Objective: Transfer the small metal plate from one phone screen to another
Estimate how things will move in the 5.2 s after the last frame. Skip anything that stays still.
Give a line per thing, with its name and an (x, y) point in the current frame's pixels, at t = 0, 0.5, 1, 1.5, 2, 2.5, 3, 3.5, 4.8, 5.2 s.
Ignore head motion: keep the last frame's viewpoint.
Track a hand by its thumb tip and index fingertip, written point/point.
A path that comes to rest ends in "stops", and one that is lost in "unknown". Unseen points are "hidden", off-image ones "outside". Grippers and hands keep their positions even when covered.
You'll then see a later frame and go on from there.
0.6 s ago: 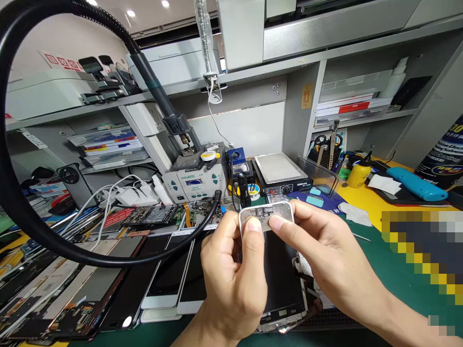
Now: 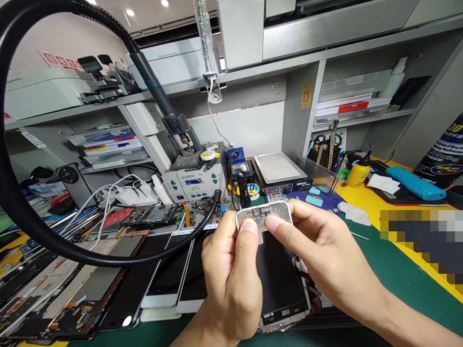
phone screen assembly with black back: (275, 264) (275, 263) (282, 261) (282, 263) (282, 260) (281, 257) (279, 255) (277, 260) (281, 262) (281, 261)
left hand: (246, 220)/(248, 249) (245, 220)/(247, 250) (264, 216)/(259, 242) (265, 217)/(266, 240) (263, 218)/(262, 244) (274, 216)/(273, 222) (271, 217)/(273, 227) (260, 212)/(256, 246) (260, 215)/(255, 252) (261, 215)/(261, 246)
right hand: (265, 216)/(276, 236) (265, 217)/(276, 236) (269, 209)/(275, 225) (269, 211)/(282, 227) (267, 209)/(271, 222) (273, 200)/(268, 210) (274, 204)/(267, 210) (272, 209)/(290, 229) (270, 210)/(283, 226) (271, 212)/(299, 233)

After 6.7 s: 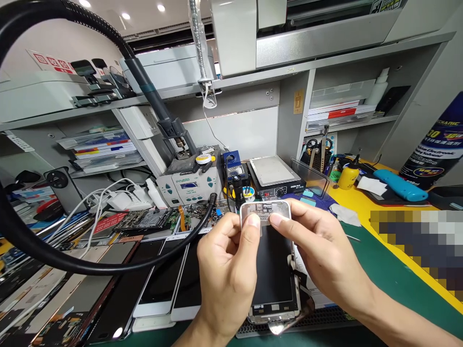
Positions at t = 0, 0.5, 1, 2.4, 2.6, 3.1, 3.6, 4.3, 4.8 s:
left hand: (258, 218)/(250, 251) (258, 217)/(244, 252) (254, 216)/(245, 250) (243, 217)/(244, 254) (243, 218)/(244, 253) (247, 218)/(242, 255) (244, 219)/(244, 256) (262, 228)/(263, 248) (273, 241)/(277, 241)
right hand: (271, 213)/(277, 231) (273, 209)/(279, 231) (270, 209)/(280, 231) (262, 212)/(269, 228) (262, 213)/(268, 228) (263, 215)/(284, 234) (262, 217)/(276, 232) (260, 214)/(260, 222) (262, 207)/(265, 218)

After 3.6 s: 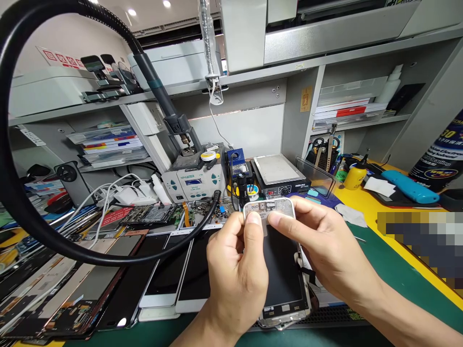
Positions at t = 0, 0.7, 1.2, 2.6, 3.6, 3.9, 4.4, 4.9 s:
phone screen assembly with black back: (279, 259) (274, 250) (285, 257) (279, 247) (280, 246) stops
left hand: (251, 215)/(250, 252) (268, 225)/(269, 244) (280, 238)/(283, 238) (260, 211)/(260, 234) (263, 214)/(264, 205) (264, 214)/(262, 203) (264, 215)/(266, 220) (265, 216)/(268, 223)
right hand: (269, 214)/(282, 229) (267, 210)/(267, 218) (269, 204)/(271, 215) (272, 203)/(274, 214) (275, 203)/(274, 214) (277, 203)/(272, 214) (278, 204)/(275, 219) (280, 201)/(278, 220)

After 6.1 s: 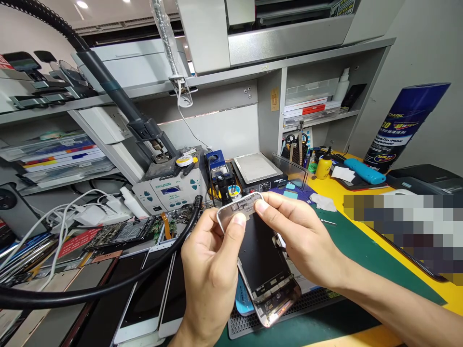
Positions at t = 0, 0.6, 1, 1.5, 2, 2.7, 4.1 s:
phone screen assembly with black back: (257, 247) (258, 247) (259, 246) (258, 246) (259, 245) (275, 233) (249, 246)
left hand: (241, 215)/(241, 210) (241, 217)/(241, 215) (243, 216)/(242, 217) (244, 217)/(240, 222) (242, 213)/(245, 212) (252, 216)/(253, 231) (235, 205)/(230, 199)
right hand: (255, 202)/(268, 225) (249, 204)/(252, 223) (252, 205)/(256, 226) (250, 206)/(252, 223) (248, 205)/(236, 215) (264, 219)/(248, 214) (249, 217)/(267, 233)

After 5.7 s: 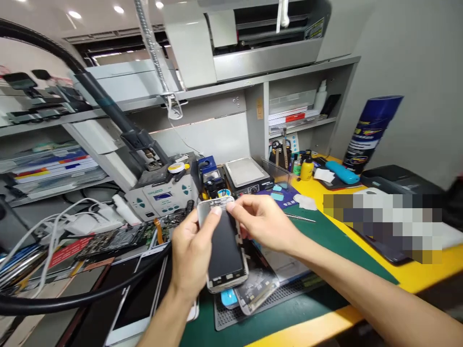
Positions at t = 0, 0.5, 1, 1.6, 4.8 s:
phone screen assembly with black back: (223, 243) (199, 226) (222, 239) (225, 253) hidden
perforated metal craft knife: (297, 217) (297, 217) (291, 204) (263, 175) (267, 237)
left hand: (222, 208)/(220, 203) (203, 194)/(216, 188) (222, 204)/(237, 205) (225, 211)/(238, 207) unknown
right hand: (224, 205)/(236, 226) (281, 188)/(288, 193) (283, 201)/(289, 201) (270, 184)/(262, 182) (250, 227)/(244, 231)

